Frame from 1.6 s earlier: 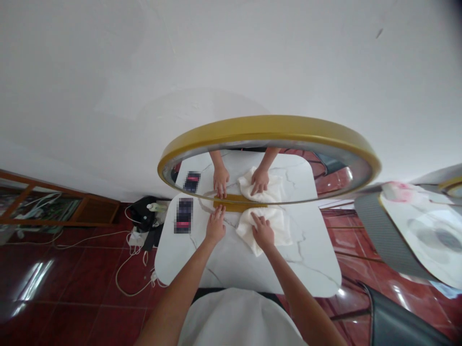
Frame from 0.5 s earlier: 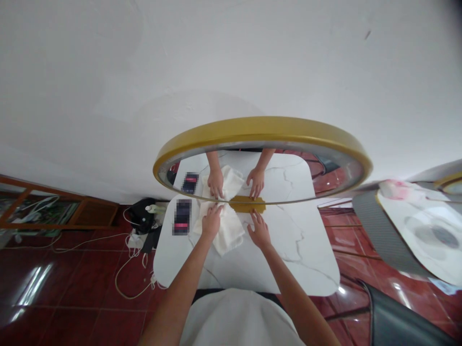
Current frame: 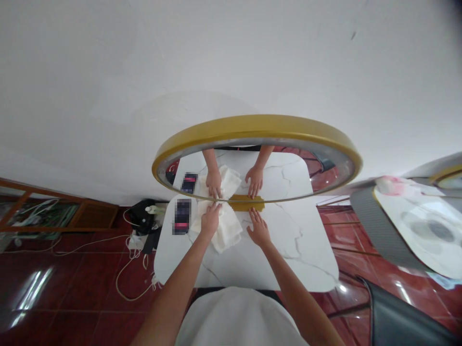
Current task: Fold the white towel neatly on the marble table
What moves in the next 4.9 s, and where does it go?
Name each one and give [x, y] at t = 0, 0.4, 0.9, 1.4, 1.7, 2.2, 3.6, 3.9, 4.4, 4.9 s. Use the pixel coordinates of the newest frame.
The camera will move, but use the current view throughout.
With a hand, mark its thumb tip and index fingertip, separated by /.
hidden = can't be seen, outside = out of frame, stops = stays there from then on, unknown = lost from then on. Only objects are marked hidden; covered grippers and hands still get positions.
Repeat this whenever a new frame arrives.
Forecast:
white towel: [218, 225] [225, 231] [230, 230] [240, 246] [240, 250] [241, 251] [245, 233] [243, 242] [242, 258] [214, 257]
left hand: [217, 214]/[223, 205] [223, 220]/[229, 209] [226, 226]/[226, 212] [226, 247]/[227, 232] [220, 252]/[223, 238] [210, 260]/[212, 246] [234, 239]/[236, 222] [232, 252]/[234, 235] [228, 265]/[231, 250] [197, 265]/[204, 251]

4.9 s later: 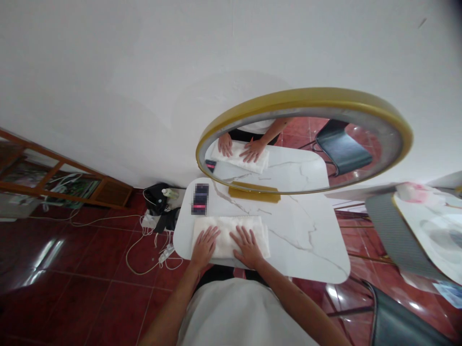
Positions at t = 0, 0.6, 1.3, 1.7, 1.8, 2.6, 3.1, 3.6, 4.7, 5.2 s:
white towel: [230, 237] [216, 238] [262, 244] [310, 264] [316, 265] [315, 224] [312, 208] [311, 207] [262, 240] [257, 218]
left hand: [214, 242]/[221, 231] [202, 243]/[207, 229] [246, 250]/[253, 235] [288, 272]/[299, 254] [294, 273]/[304, 254] [300, 230]/[302, 215] [299, 214]/[297, 199] [300, 214]/[298, 199] [242, 251]/[251, 238] [241, 225]/[246, 213]
right hand: [236, 250]/[232, 234] [223, 251]/[219, 234] [270, 259]/[266, 242] [315, 278]/[313, 260] [320, 278]/[318, 260] [317, 229]/[319, 215] [309, 211]/[315, 198] [310, 210]/[314, 197] [264, 258]/[265, 238] [258, 229]/[260, 213]

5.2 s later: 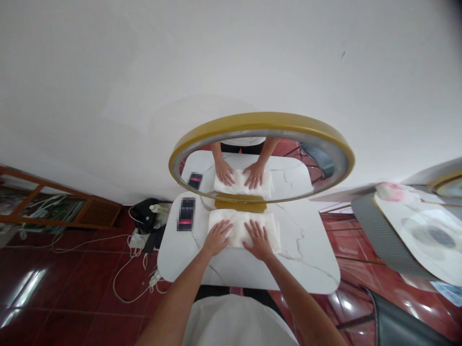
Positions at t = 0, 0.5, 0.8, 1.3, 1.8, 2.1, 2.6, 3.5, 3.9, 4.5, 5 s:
white towel: [243, 230] [245, 251] [246, 264] [244, 240] [244, 228] [244, 237] [246, 267] [232, 256] [201, 255] [218, 251] [239, 242]
left hand: [227, 239]/[233, 225] [228, 265]/[232, 248] [229, 284]/[232, 261] [233, 256]/[234, 235] [237, 242]/[233, 223] [236, 256]/[233, 234] [234, 287]/[234, 263] [218, 275]/[219, 254] [189, 275]/[190, 255] [206, 269]/[206, 249] [228, 257]/[229, 237]
right hand: [246, 241]/[246, 224] [249, 267]/[248, 245] [251, 284]/[249, 259] [246, 254]/[248, 233] [243, 241]/[247, 221] [244, 256]/[248, 233] [249, 286]/[249, 261] [234, 274]/[234, 250] [204, 276]/[205, 249] [221, 272]/[221, 248] unknown

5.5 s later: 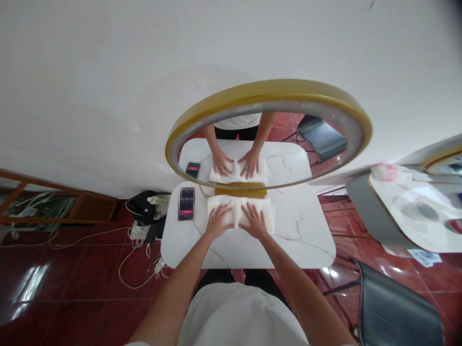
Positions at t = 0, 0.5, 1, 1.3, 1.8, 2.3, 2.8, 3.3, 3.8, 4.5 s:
white towel: [240, 213] [249, 224] [283, 243] [302, 246] [303, 220] [299, 202] [300, 197] [297, 212] [284, 230] [248, 242]
left hand: [232, 225]/[231, 209] [238, 237]/[238, 220] [270, 260]/[269, 238] [289, 263]/[289, 240] [291, 235]/[291, 217] [290, 213]/[288, 198] [289, 208]/[287, 194] [285, 221]/[286, 206] [271, 240]/[273, 223] [231, 243]/[235, 230]
right hand: [241, 222]/[243, 206] [252, 239]/[253, 221] [287, 260]/[287, 240] [305, 263]/[305, 244] [306, 233]/[306, 217] [300, 208]/[301, 195] [299, 203]/[301, 190] [297, 217]/[301, 204] [282, 236]/[287, 223] [251, 246]/[253, 226]

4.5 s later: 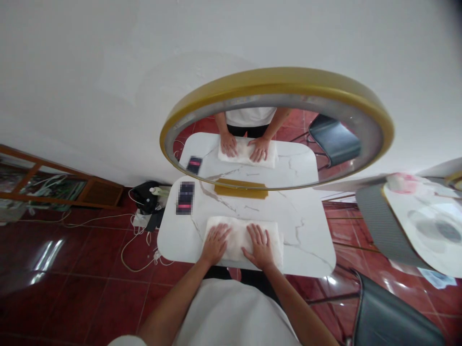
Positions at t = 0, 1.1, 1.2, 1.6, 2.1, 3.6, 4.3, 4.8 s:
white towel: [243, 242] [240, 215] [240, 215] [240, 216] [243, 221] [249, 243] [261, 235] [272, 211]
left hand: [225, 242]/[231, 229] [219, 207]/[217, 196] [216, 203]/[212, 194] [215, 205]/[214, 194] [226, 233]/[231, 220] [225, 243]/[225, 230] [233, 226]/[238, 219] [218, 208]/[223, 192]

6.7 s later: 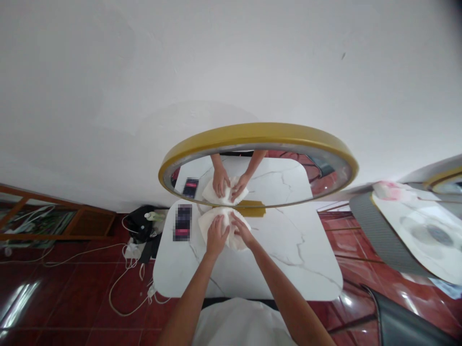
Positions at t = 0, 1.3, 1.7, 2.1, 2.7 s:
white towel: [224, 228] [223, 239] [220, 234] [230, 245] [246, 251]
left hand: [227, 228]/[224, 216] [219, 230]/[229, 221] [215, 225]/[222, 212] [227, 240]/[230, 224] [233, 257]/[235, 241]
right hand: [232, 221]/[230, 213] [248, 249]/[246, 232] [248, 249]/[246, 231] [256, 251]/[248, 232] [239, 263]/[238, 242]

